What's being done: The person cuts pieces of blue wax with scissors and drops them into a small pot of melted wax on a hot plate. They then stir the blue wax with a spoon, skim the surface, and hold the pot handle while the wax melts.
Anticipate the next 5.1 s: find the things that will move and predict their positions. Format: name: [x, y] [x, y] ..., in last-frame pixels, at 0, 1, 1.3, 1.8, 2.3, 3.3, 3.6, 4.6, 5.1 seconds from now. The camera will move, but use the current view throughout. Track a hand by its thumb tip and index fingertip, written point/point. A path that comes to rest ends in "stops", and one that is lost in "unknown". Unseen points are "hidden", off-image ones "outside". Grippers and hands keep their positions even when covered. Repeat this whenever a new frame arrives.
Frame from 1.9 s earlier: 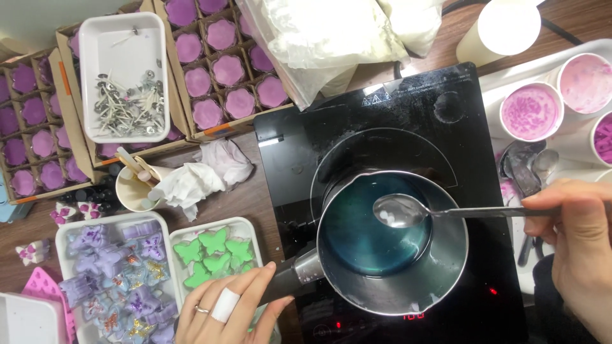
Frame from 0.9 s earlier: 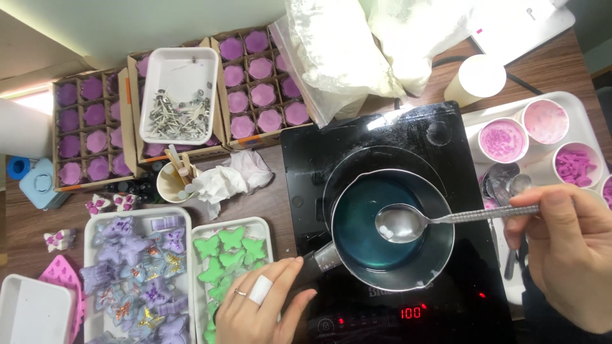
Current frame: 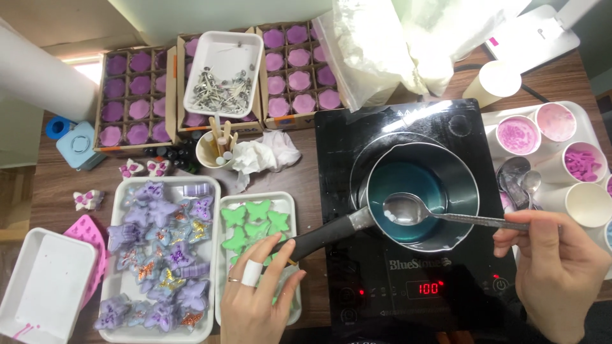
metal spoon with long textured handle: [456, 218] [436, 249] [448, 220] [454, 205] [403, 209] [240, 256] [242, 251] [249, 248] [353, 224]
left hand: [302, 276]/[290, 244] [289, 271]/[284, 242] [288, 270]/[283, 241] [287, 269]/[280, 239] [284, 282]/[269, 256] [181, 310]/[150, 296] [179, 298]/[152, 274] [159, 286]/[135, 264] [198, 294]/[178, 279]
right hand: [540, 218]/[512, 220] [507, 277]/[494, 265] [525, 222]/[499, 225] [547, 208]/[514, 216] [493, 209]/[463, 214] [273, 255]/[267, 247] [268, 257]/[264, 247] [286, 253]/[283, 247] [431, 224]/[402, 231]

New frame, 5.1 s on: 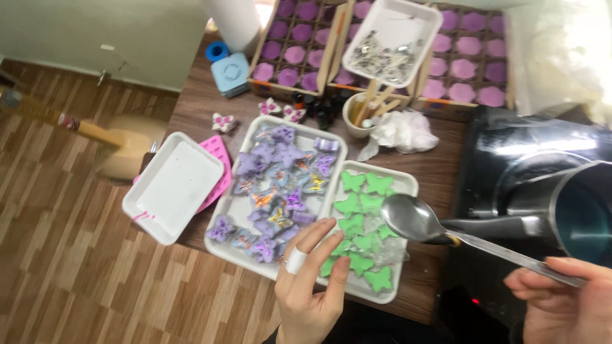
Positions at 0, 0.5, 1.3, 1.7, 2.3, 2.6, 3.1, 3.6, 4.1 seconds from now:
metal spoon with long textured handle: [481, 245] outside outside outside outside outside outside outside outside
left hand: [346, 254]/[335, 232] [498, 304]/[506, 279] [513, 260]/[517, 241] [474, 258]/[484, 240] [466, 256]/[475, 237] [462, 257]/[469, 238] [455, 257]/[464, 241] [440, 261]/[446, 243] [428, 264]/[429, 246]
right hand: [603, 281]/[551, 275] outside outside outside outside outside outside outside outside

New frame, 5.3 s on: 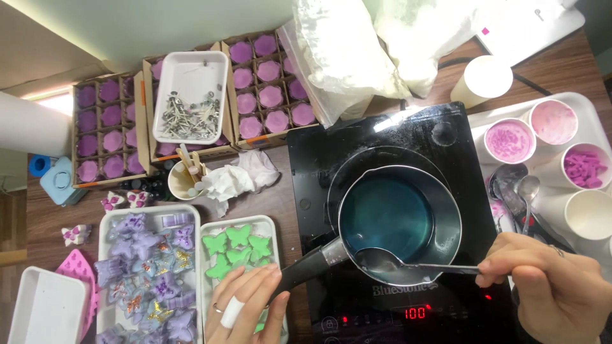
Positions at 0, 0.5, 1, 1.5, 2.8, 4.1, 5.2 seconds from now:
metal spoon with long textured handle: [428, 268] [435, 251] [435, 245] [436, 243] [439, 241] [199, 313] [171, 305]
left hand: [283, 289]/[275, 274] [298, 293]/[289, 277] [339, 305]/[342, 293] [351, 302]/[360, 281] [348, 294]/[362, 267] outside [150, 322]/[116, 307]
right hand: [522, 267]/[491, 259] [513, 228]/[486, 233] [515, 219]/[487, 225] [518, 216]/[488, 224] [522, 214]/[492, 222] [241, 321]/[236, 304] [198, 318]/[196, 308]

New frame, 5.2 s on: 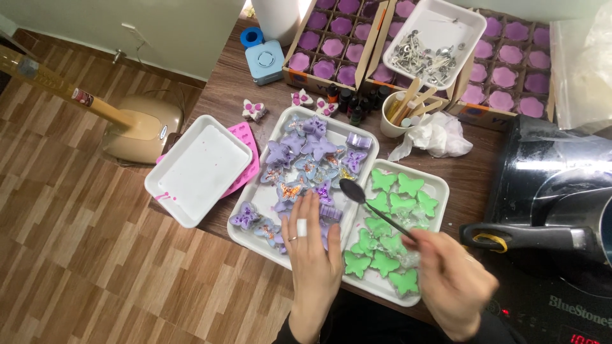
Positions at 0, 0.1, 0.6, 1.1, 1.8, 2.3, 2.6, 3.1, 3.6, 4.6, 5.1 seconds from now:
metal spoon with long textured handle: [384, 218] [403, 226] outside outside outside outside outside outside outside outside outside
left hand: [335, 225]/[314, 195] [337, 230]/[315, 199] [467, 295]/[459, 259] [601, 320]/[602, 284] [568, 268]/[579, 238] [550, 270]/[554, 239] [554, 266]/[557, 238] [553, 267]/[561, 235] [558, 266]/[566, 234] [561, 268]/[570, 234] [565, 266]/[572, 232]
right hand: [416, 241]/[413, 232] [453, 254]/[447, 244] outside outside outside outside outside outside outside outside outside

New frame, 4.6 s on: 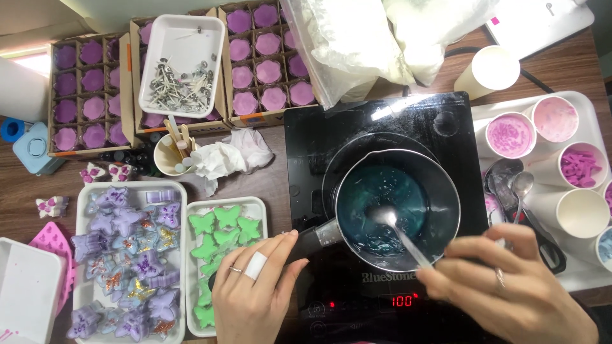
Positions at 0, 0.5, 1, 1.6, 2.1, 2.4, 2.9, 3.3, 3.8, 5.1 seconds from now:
metal spoon with long textured handle: [409, 246] [410, 259] [408, 230] [410, 232] [397, 250] [404, 259] [391, 232] [394, 246] [395, 233] [398, 240]
right hand: [434, 300]/[426, 275] [430, 300]/[424, 280] [429, 286]/[419, 263] [428, 284]/[422, 262] [425, 295]/[417, 272] [429, 297]/[421, 276] [418, 279]/[406, 258] [422, 285]/[413, 268] [422, 280]/[411, 259] [420, 288]/[413, 271]

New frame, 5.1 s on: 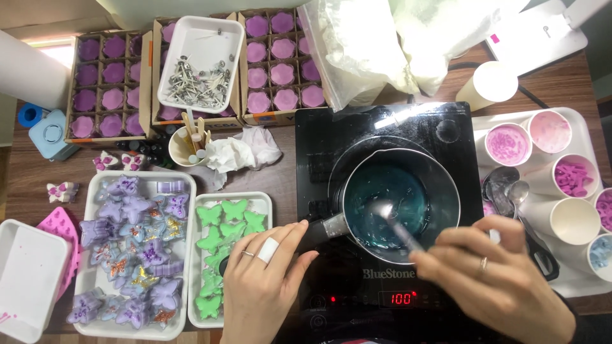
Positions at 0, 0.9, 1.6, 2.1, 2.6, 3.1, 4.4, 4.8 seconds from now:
metal spoon with long textured handle: [404, 235] [409, 198] [439, 212] [429, 227] [406, 228] [422, 222] [414, 232] [429, 242]
right hand: [424, 282]/[418, 265] [425, 227]/[419, 212] [449, 245]/[446, 229] [439, 259]/[436, 244] [426, 263]/[419, 248] [433, 262]/[430, 247] [428, 270]/[424, 251] [431, 273]/[427, 259]

